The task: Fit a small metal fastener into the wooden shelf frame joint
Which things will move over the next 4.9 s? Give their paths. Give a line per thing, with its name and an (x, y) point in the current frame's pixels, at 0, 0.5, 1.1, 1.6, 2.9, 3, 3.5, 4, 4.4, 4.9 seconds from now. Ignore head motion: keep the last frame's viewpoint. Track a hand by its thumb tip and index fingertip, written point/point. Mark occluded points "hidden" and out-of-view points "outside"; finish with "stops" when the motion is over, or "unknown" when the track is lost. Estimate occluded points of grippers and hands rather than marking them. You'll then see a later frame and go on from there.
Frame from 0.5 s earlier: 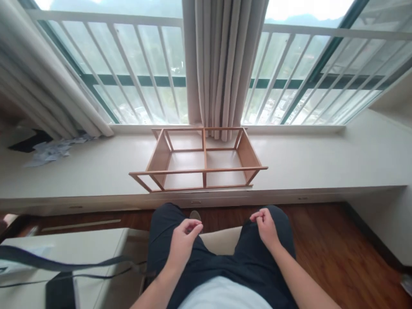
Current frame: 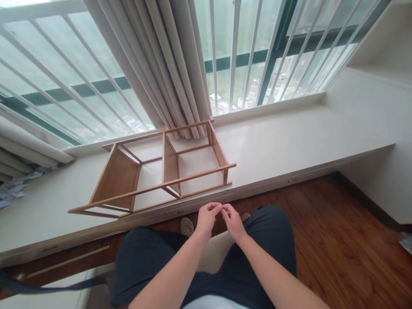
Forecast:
silver hex key: (233, 207) (231, 191) (234, 187) (235, 190) hidden hidden hidden hidden hidden hidden
left hand: (223, 205)/(222, 206) (230, 189)/(227, 191) (231, 184)/(226, 186) (227, 169)/(225, 174) (223, 198)/(220, 199) (224, 197)/(222, 196) (229, 194)/(230, 191) stops
right hand: (221, 208)/(219, 210) (229, 190)/(228, 194) (234, 186)/(234, 189) (234, 188)/(233, 190) (230, 191)/(230, 194) stops

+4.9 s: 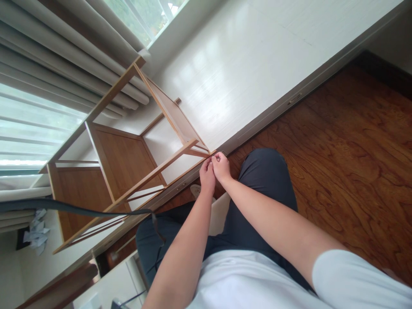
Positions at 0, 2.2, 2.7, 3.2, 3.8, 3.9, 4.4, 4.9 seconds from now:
left hand: (212, 163)/(214, 158) (211, 174)/(212, 171) (209, 175)/(212, 172) (214, 169)/(216, 167) (218, 165)/(218, 166) (217, 163)/(217, 164) (217, 159)/(216, 162) (217, 158)/(217, 161)

